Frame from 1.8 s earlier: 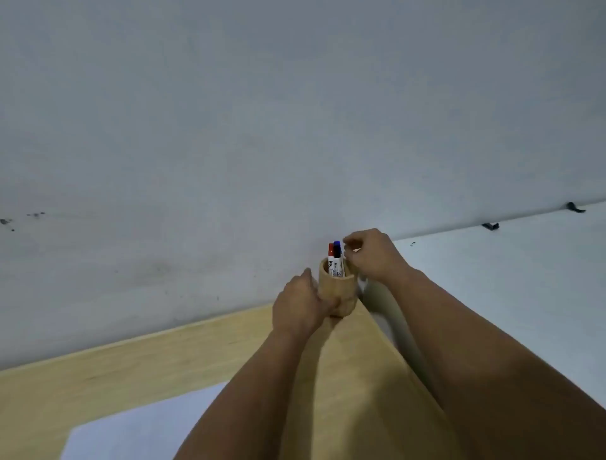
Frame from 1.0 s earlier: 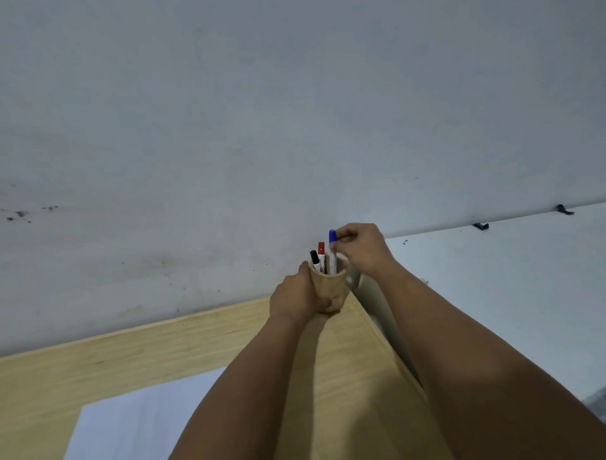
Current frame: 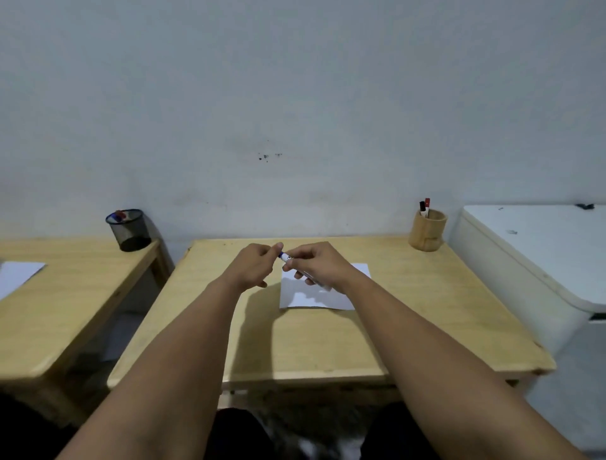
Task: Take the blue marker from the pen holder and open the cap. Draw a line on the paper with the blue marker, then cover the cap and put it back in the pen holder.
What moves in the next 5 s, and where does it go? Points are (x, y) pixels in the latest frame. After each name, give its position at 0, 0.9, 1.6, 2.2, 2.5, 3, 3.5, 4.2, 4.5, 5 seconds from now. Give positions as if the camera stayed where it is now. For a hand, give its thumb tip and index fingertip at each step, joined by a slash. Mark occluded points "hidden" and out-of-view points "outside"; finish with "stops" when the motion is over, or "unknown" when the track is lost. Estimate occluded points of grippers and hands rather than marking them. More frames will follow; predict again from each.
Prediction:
blue marker with white barrel: (302, 270) (342, 246) (325, 295) (328, 269) (315, 258) (311, 268) (309, 267) (310, 259) (309, 248) (302, 247)
blue marker cap: (279, 253) (269, 261) (268, 271) (268, 271) (268, 271) (268, 271) (268, 271) (268, 271) (274, 258) (286, 232)
left hand: (280, 243)/(283, 264) (269, 258)/(261, 263) (274, 288)/(263, 280) (296, 310)/(292, 287) (296, 311)/(291, 287) (299, 318)/(278, 286) (300, 318)/(279, 286) (272, 269)/(267, 256) (270, 268)/(273, 265) (282, 227)/(287, 227)
right hand: (290, 265)/(285, 265) (340, 244)/(332, 235) (313, 297)/(316, 279) (315, 263)/(307, 259) (300, 255)/(298, 264) (292, 263)/(295, 274) (292, 267)/(294, 278) (288, 251)/(294, 264) (299, 254)/(296, 242) (303, 248)/(298, 240)

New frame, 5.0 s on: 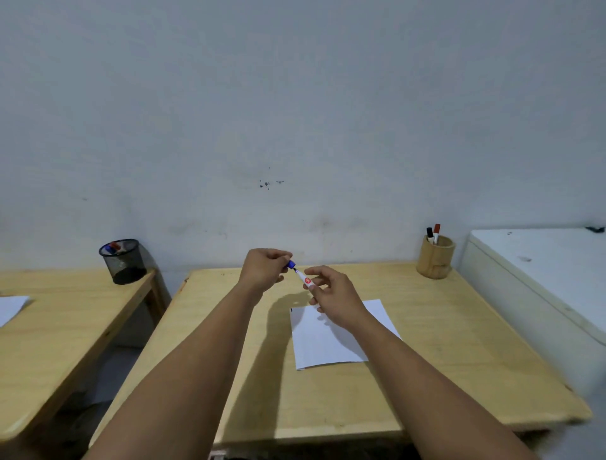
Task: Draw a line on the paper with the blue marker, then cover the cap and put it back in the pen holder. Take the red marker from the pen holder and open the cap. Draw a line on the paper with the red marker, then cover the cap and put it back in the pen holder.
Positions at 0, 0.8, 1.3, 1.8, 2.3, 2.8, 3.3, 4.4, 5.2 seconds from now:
blue marker with white barrel: (308, 282) (428, 239) (461, 216) (450, 228) (439, 239) stops
blue marker cap: (291, 265) (422, 223) (470, 195) (455, 211) (439, 228) stops
red marker with white barrel: (436, 238) (436, 238) (436, 238) (437, 239) (449, 200) (396, 246) (290, 280) (322, 289) (319, 299)
red marker cap: (437, 229) (437, 229) (437, 229) (437, 230) (462, 179) (375, 220) (262, 262) (264, 299) (264, 299)
left hand: (286, 259)/(291, 259) (382, 257)/(375, 236) (452, 258)/(426, 238) (449, 259)/(429, 243) (439, 254)/(412, 231) (356, 226)/(349, 242) (257, 247)/(262, 270) (291, 327)/(268, 315) (301, 360)/(273, 311)
right hand: (309, 282)/(303, 273) (424, 241)/(419, 234) (453, 218)/(458, 212) (437, 223)/(442, 229) (456, 179)/(458, 189) (382, 230)/(375, 233) (286, 278)/(282, 276) (300, 283)/(300, 295) (299, 298)/(306, 311)

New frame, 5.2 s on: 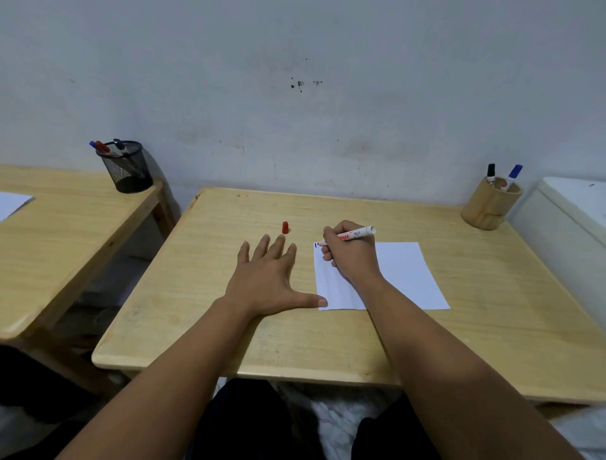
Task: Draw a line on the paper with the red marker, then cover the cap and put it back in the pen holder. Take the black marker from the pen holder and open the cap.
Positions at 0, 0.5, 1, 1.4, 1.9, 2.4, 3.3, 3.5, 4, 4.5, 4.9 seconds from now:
red marker with white barrel: (349, 235) (347, 234) (355, 226) (362, 207) (352, 216) (357, 230) (411, 221) (460, 220) (529, 162) (511, 173) (498, 181)
red marker cap: (285, 228) (285, 228) (285, 228) (296, 219) (315, 185) (334, 177) (397, 193) (461, 184) (544, 136) (497, 168) (497, 168)
black marker with white barrel: (490, 181) (490, 181) (490, 181) (490, 181) (490, 181) (490, 181) (490, 181) (490, 181) (490, 181) (491, 178) (536, 148)
black marker cap: (491, 170) (491, 170) (491, 170) (491, 170) (491, 170) (491, 170) (491, 170) (491, 170) (491, 170) (490, 170) (556, 119)
left hand: (325, 299)/(294, 242) (324, 300)/(294, 242) (289, 227)/(285, 210) (290, 215)/(295, 214) (306, 176)/(313, 179) (327, 169)/(333, 171) (394, 187)/(400, 189) (462, 188)/(471, 173) (496, 209)/(469, 178) (505, 207)/(483, 186) (501, 195)/(474, 175)
right hand: (326, 232)/(332, 247) (324, 238)/(327, 250) (322, 212)/(332, 232) (349, 211)/(341, 194) (357, 214)/(343, 189) (349, 214)/(350, 199) (401, 215)/(418, 199) (456, 204)/(462, 186) (535, 148)/(546, 137) (485, 173)/(491, 181) (548, 127)/(544, 136)

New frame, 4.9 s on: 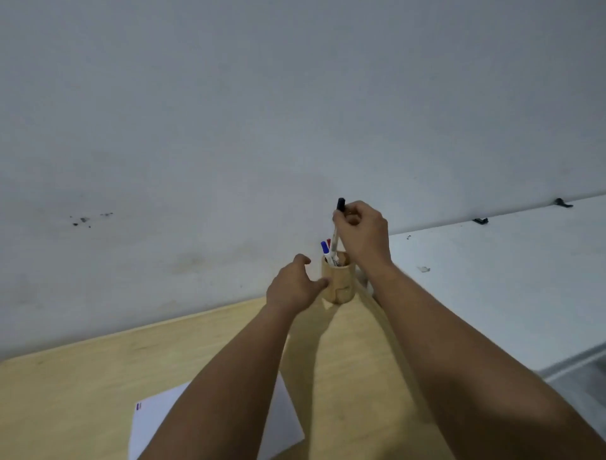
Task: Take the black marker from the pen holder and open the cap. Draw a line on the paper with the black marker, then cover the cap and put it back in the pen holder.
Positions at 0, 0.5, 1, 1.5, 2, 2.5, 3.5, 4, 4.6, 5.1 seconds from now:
black marker with white barrel: (336, 232) (222, 378) (137, 385) (189, 357) (202, 354) (172, 373) (173, 382) (167, 384) (169, 368) (153, 383)
black marker cap: (341, 205) (173, 351) (101, 369) (100, 390) (99, 407) (97, 402) (97, 402) (97, 402) (106, 395) (104, 355)
left hand: (330, 278)/(307, 261) (167, 318)/(165, 359) (93, 341)/(103, 377) (114, 361)/(106, 378) (101, 404)/(73, 407) outside/(104, 417) outside/(111, 426) outside/(111, 425) (109, 395)/(121, 388) (91, 349)/(106, 346)
right hand: (338, 213)/(340, 220) (201, 361)/(196, 367) (126, 386)/(120, 380) (191, 342)/(174, 336) (193, 335)/(175, 348) (146, 371)/(140, 384) (143, 394)/(151, 411) (143, 398)/(148, 416) (149, 372)/(149, 359) (147, 386)/(149, 360)

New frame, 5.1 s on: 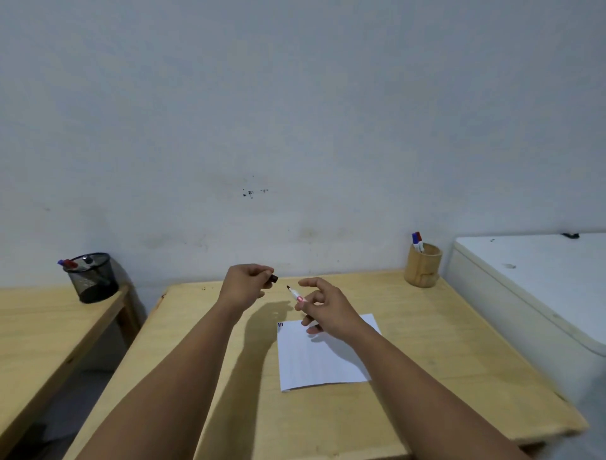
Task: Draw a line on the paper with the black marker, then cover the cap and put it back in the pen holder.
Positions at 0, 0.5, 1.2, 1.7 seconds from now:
black marker with white barrel: (303, 303) (308, 295) (370, 285) (444, 226)
black marker cap: (273, 279) (290, 277) (356, 275) (451, 208)
left hand: (266, 273)/(272, 274) (285, 271)/(290, 271) (348, 267)/(353, 265) (436, 268)/(407, 241)
right hand: (299, 303)/(298, 288) (302, 294)/(299, 285) (367, 289)/(362, 286) (445, 220)/(447, 215)

